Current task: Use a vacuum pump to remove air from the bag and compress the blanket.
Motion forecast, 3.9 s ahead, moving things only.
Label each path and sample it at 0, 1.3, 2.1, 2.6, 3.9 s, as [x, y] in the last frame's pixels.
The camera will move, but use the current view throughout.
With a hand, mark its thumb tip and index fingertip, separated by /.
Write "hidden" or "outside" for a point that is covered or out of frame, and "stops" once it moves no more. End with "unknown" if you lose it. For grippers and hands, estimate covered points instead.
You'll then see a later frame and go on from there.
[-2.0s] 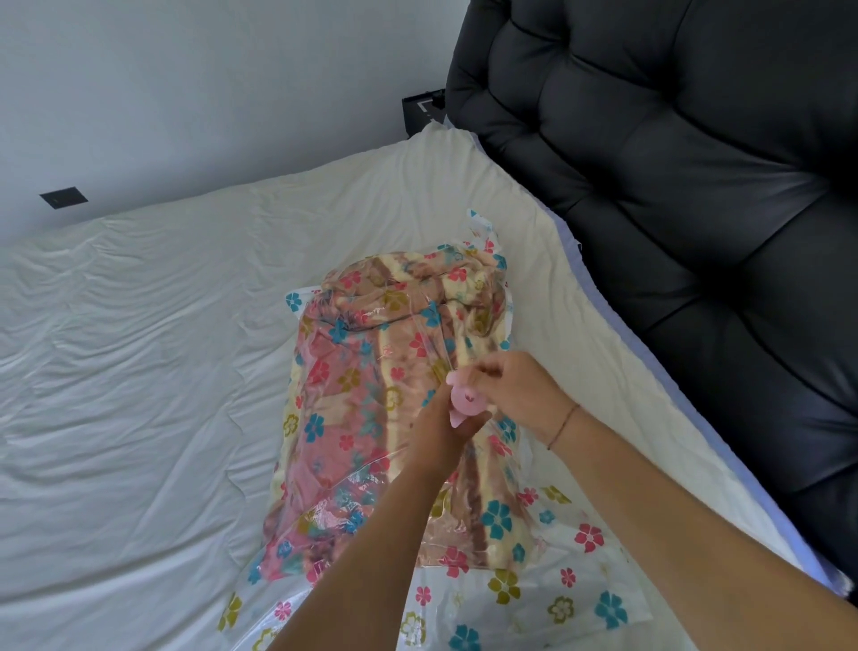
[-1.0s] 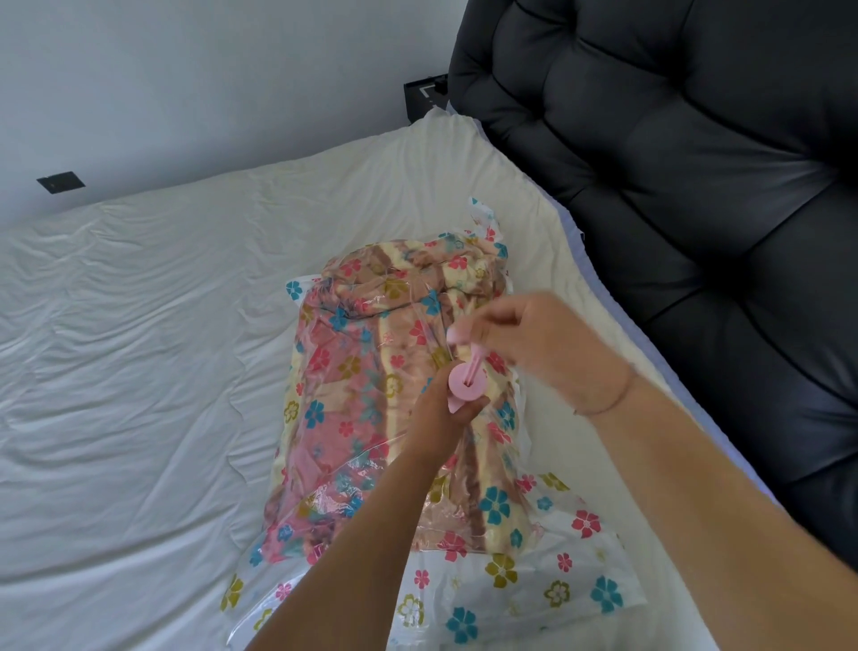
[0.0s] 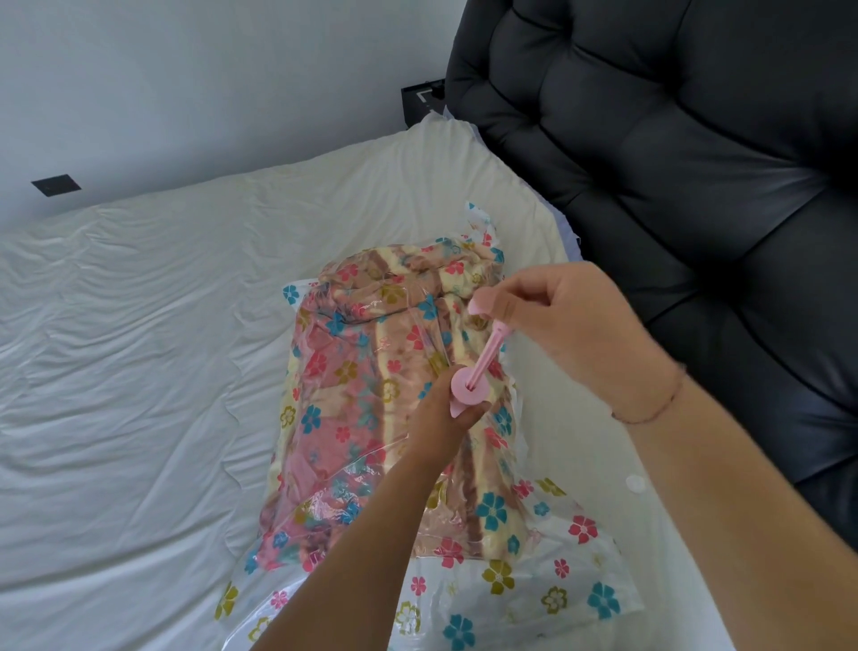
right hand: [470, 295]/[469, 312] [467, 296]/[461, 309] [454, 342]/[458, 359] [457, 328]/[460, 346] [450, 383]/[464, 401]

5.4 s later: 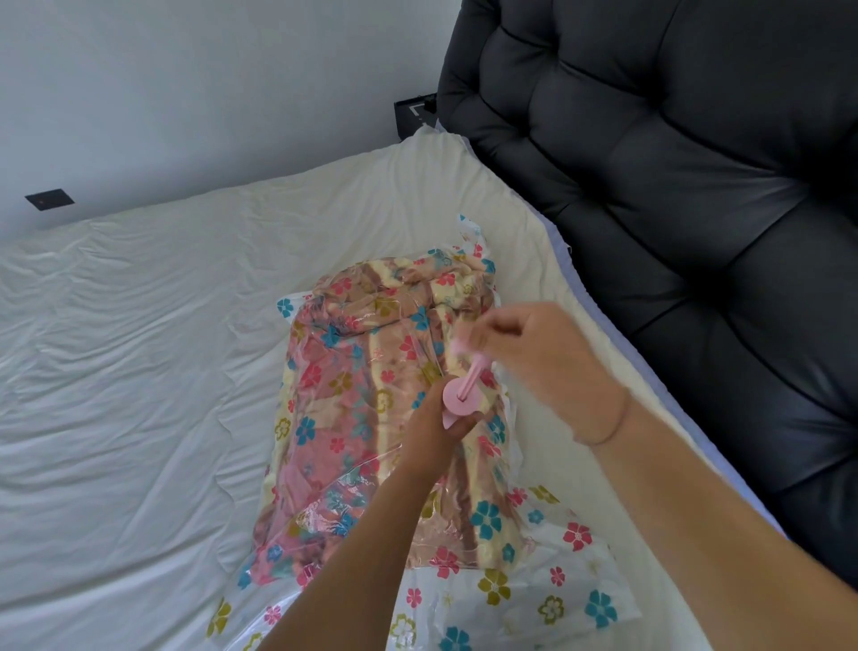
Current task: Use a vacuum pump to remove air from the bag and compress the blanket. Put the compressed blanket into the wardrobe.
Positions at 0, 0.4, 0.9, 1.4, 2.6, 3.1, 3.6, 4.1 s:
pink hand pump: [461, 395] [463, 397] [460, 394] [462, 394] [465, 423] [521, 433] [680, 454] [653, 476]
left hand: [481, 415]/[469, 387] [484, 415]/[472, 388] [478, 413]/[467, 383] [481, 413]/[467, 383] [472, 437]/[458, 403] [523, 463]/[504, 416] [570, 473]/[566, 451] [609, 471]/[597, 460]
right hand: [457, 316]/[456, 339] [446, 342]/[452, 365] [444, 319]/[451, 341] [444, 324]/[452, 346] [460, 429]/[446, 409] [526, 440]/[523, 406] [716, 472]/[706, 480] [628, 482]/[634, 490]

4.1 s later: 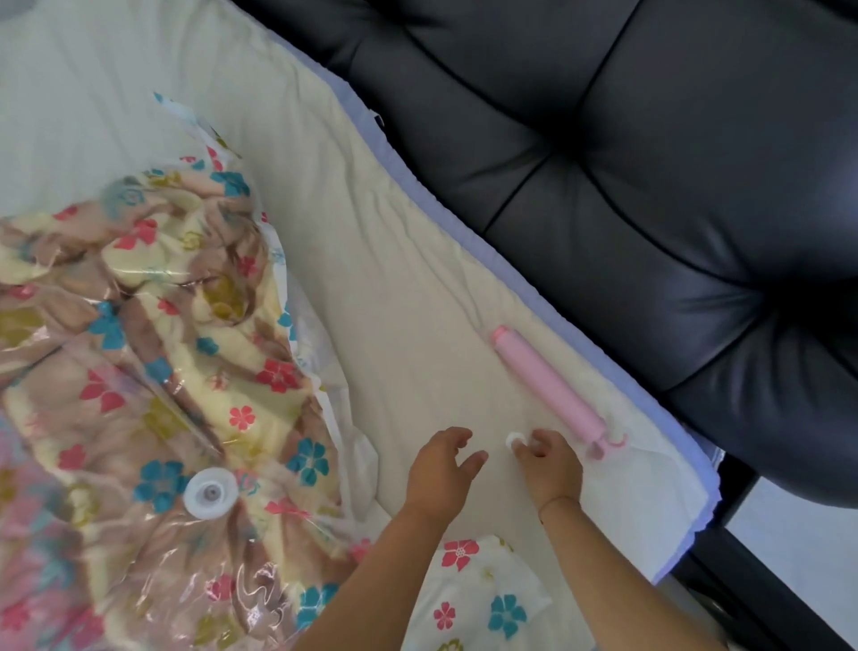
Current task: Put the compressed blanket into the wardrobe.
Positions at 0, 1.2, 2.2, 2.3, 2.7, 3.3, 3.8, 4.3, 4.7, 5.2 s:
white round valve cap: [515, 440] [393, 463] [174, 518] [176, 515] [179, 514] [164, 523] [165, 527] [179, 517] [181, 513] hidden
left hand: [483, 447]/[469, 428] [400, 465]/[395, 435] [182, 551]/[125, 498] [182, 552]/[124, 500] [183, 551]/[123, 500] [184, 550]/[122, 500] [188, 549]/[121, 500] [186, 549]/[123, 500] [180, 559]/[117, 499] outside
right hand: [511, 439]/[520, 443] [411, 465]/[395, 439] [211, 514]/[207, 482] [218, 503]/[212, 474] [213, 508]/[214, 476] [170, 507]/[218, 467] [184, 501]/[215, 470] [209, 495]/[200, 459] [202, 499]/[211, 455] outside

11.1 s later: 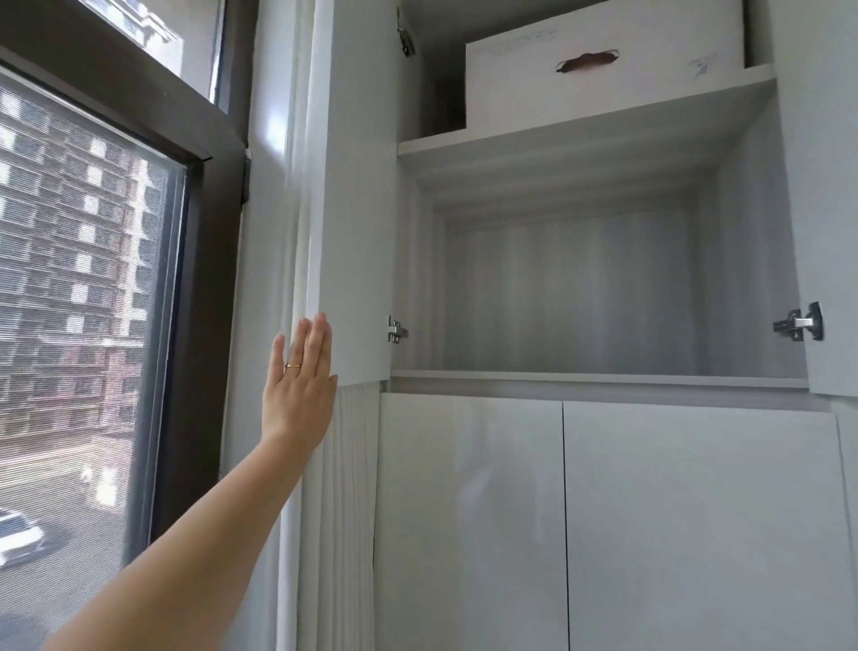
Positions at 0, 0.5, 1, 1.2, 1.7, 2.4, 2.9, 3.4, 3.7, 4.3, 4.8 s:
white left-hinged wardrobe door: hidden hidden hidden hidden [388, 201] [335, 209] [347, 211] [369, 211] [377, 209] hidden hidden

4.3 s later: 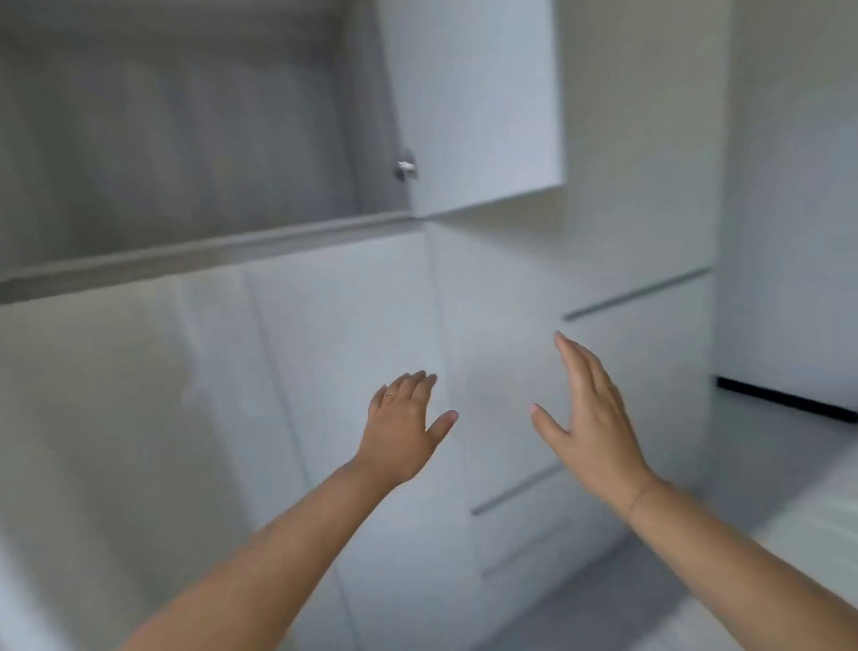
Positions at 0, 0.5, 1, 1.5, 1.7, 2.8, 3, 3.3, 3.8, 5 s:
left hand: [453, 406]/[435, 368] outside unknown

